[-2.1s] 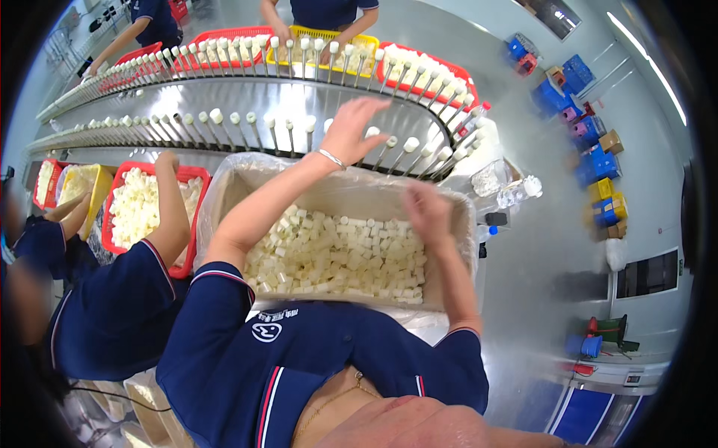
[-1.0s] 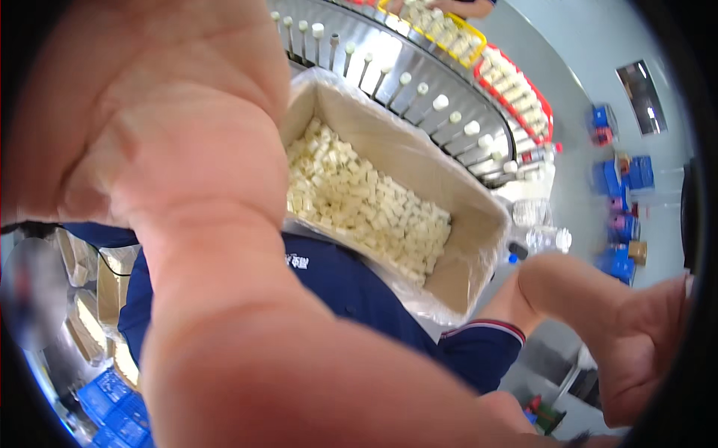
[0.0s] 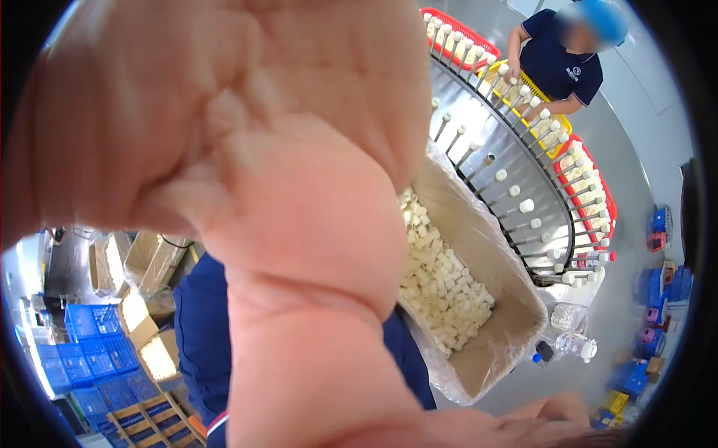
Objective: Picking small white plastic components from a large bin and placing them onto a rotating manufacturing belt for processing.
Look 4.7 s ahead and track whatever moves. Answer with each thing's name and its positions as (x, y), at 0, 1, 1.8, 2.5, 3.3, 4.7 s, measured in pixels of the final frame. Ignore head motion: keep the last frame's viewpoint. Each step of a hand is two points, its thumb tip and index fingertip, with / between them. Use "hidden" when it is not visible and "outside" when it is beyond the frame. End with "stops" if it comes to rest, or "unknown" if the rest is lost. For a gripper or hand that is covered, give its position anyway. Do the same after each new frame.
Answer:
small white plastic cap: hidden hidden hidden (431, 116) (457, 81) hidden
small white plastic cap: hidden hidden hidden (440, 176) (497, 159) hidden
left hand: (411, 328)/(393, 285) (436, 185)/(451, 159) (358, 211)/(372, 211) (428, 128)/(437, 115) (450, 96)/(455, 85) (387, 176)/(405, 175)
right hand: (353, 239)/(359, 213) (473, 194)/(492, 181) (373, 251)/(379, 242) (436, 173)/(440, 165) (493, 154)/(500, 155) (394, 245)/(399, 233)

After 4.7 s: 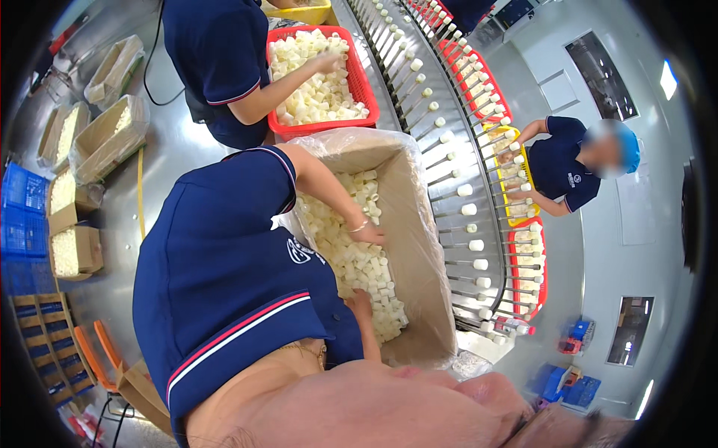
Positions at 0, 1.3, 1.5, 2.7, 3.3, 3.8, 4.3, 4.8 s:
small white plastic cap: hidden hidden hidden (424, 245) (442, 221) (469, 191) hidden hidden
left hand: (361, 241)/(379, 244) (429, 240)/(445, 247) (391, 250)/(403, 254) (426, 253)/(415, 252) (438, 232)/(450, 225) (466, 203)/(473, 190) (466, 241)/(482, 235) (441, 216)/(449, 211)
right hand: (348, 299)/(355, 289) (476, 252)/(485, 253) (484, 261)/(497, 261) (480, 265)/(491, 257) (475, 261)/(489, 257) (351, 290)/(359, 276) (359, 282)/(364, 272) (464, 268)/(472, 257)

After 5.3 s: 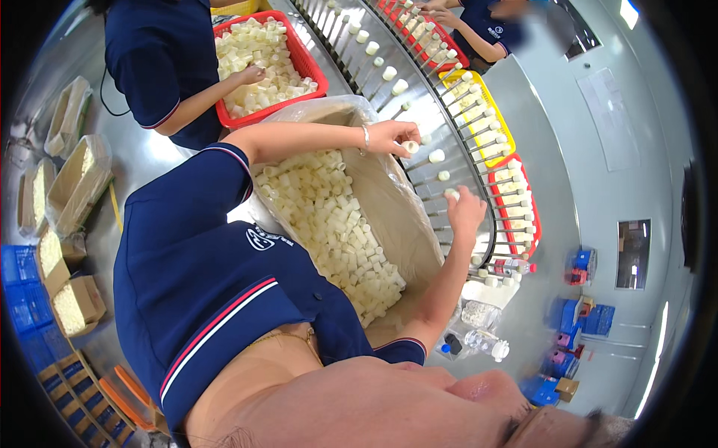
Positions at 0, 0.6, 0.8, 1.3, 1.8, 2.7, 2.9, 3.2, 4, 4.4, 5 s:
small white plastic cap: (409, 147) (436, 139) hidden hidden hidden hidden hidden hidden hidden hidden hidden
small white plastic cap: hidden hidden hidden hidden hidden (439, 209) (451, 201) (459, 182) hidden hidden hidden
small white plastic cap: hidden hidden hidden hidden hidden hidden hidden hidden (421, 191) (455, 185) (450, 176)
small white plastic cap: hidden hidden hidden hidden hidden hidden hidden hidden (397, 193) (411, 166) (430, 143)
left hand: (409, 156)/(417, 145) (432, 150)/(439, 138) (450, 153)/(461, 141) (437, 157)/(449, 147) (402, 98)/(405, 87) (393, 198)/(413, 201) (336, 225)/(357, 222) (314, 222)/(328, 217) (422, 194)/(426, 200) (413, 177)/(420, 169) (428, 152)/(437, 139)
right hand: (452, 193)/(462, 189) (389, 228)/(391, 218) (359, 243)/(362, 230) (356, 247)/(359, 237) (348, 254)/(348, 245) (436, 212)/(446, 200) (450, 205)/(456, 191) (456, 178)/(462, 174) (419, 202)/(432, 184) (450, 183)/(461, 175) (446, 175)/(460, 169)

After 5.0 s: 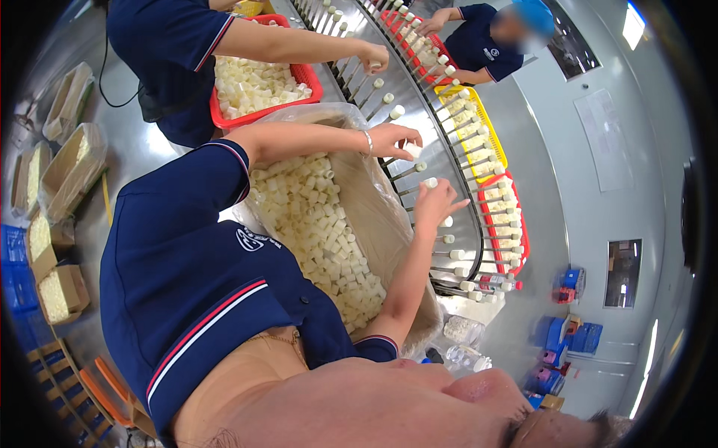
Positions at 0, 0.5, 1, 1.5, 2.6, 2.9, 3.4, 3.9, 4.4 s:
small white plastic cap: hidden hidden hidden (425, 217) (460, 254) hidden hidden hidden hidden
small white plastic cap: hidden hidden hidden hidden (405, 188) (405, 212) (441, 182) (448, 216) hidden
small white plastic cap: hidden hidden hidden hidden (382, 196) (381, 215) (384, 177) (415, 154) hidden
left hand: (409, 159)/(419, 147) (432, 209)/(439, 202) (321, 237)/(337, 239) (302, 220)/(311, 216) (413, 176)/(409, 196) (412, 202)/(409, 213) (383, 187)/(395, 184) (412, 167)/(421, 156) (435, 204)/(441, 200)
right hand: (426, 183)/(441, 178) (332, 266)/(341, 252) (333, 264)/(336, 254) (429, 213)/(420, 206) (462, 249)/(464, 258) (401, 212)/(419, 203) (435, 179)/(444, 179) (441, 212)/(452, 221) (344, 257)/(352, 244)

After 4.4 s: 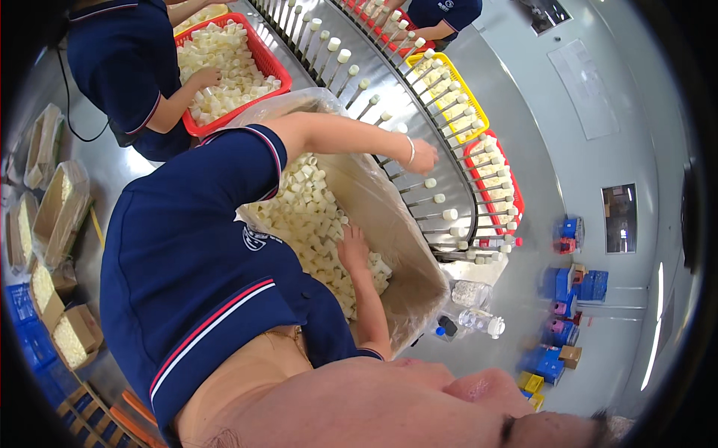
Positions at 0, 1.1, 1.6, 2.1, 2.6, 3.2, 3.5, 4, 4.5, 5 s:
small white plastic cap: hidden (402, 210) (438, 192) (441, 199) hidden hidden hidden hidden hidden hidden
small white plastic cap: hidden hidden (335, 224) (393, 159) (382, 116) (413, 126) hidden hidden hidden hidden
small white plastic cap: hidden hidden hidden hidden hidden hidden (393, 205) (439, 188) (421, 150) hidden
left hand: (421, 172)/(426, 168) (285, 231)/(295, 222) (327, 232)/(334, 226) (392, 162)/(404, 160) (389, 120)/(399, 110) (406, 137)/(415, 125) (412, 167)/(432, 158) (301, 219)/(315, 216) (293, 212)/(303, 210) (375, 203)/(380, 206)
right hand: (340, 241)/(345, 225) (411, 214)/(403, 200) (434, 185)/(436, 182) (427, 199)/(440, 198) (319, 254)/(324, 240) (326, 251)/(326, 238) (399, 211)/(396, 198) (437, 185)/(445, 179) (414, 149)/(431, 147) (403, 195)/(421, 187)

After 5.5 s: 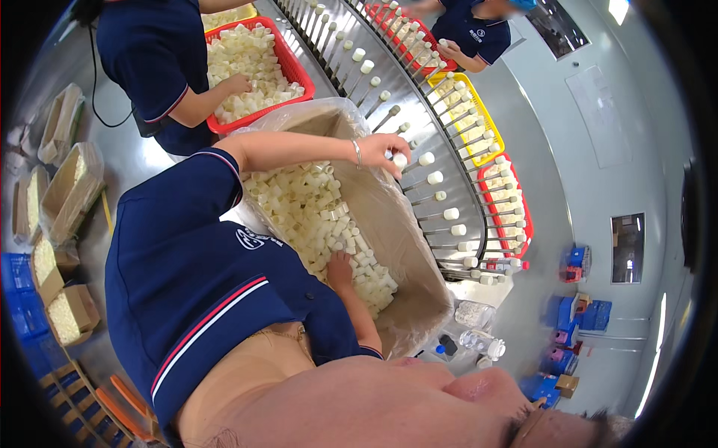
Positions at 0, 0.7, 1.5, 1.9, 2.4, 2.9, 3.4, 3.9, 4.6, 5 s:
small white plastic cap: hidden hidden hidden hidden hidden (405, 142) (428, 131) hidden hidden hidden
small white plastic cap: hidden hidden hidden hidden hidden (342, 244) (425, 212) (454, 224) hidden hidden
left hand: (399, 176)/(407, 163) (423, 181)/(434, 171) (301, 222)/(317, 219) (302, 231)/(315, 226) (335, 230)/(347, 225) (402, 152)/(410, 137) (412, 150)/(417, 141) (428, 187)/(444, 177) (309, 230)/(327, 225) (311, 224)/(317, 218)
right hand: (329, 265)/(334, 254) (340, 273)/(340, 258) (437, 185)/(451, 185) (384, 225)/(394, 208) (328, 267)/(335, 256) (339, 249)/(342, 238) (419, 207)/(431, 202) (450, 222)/(467, 223) (351, 257)/(358, 243) (345, 277)/(353, 267)

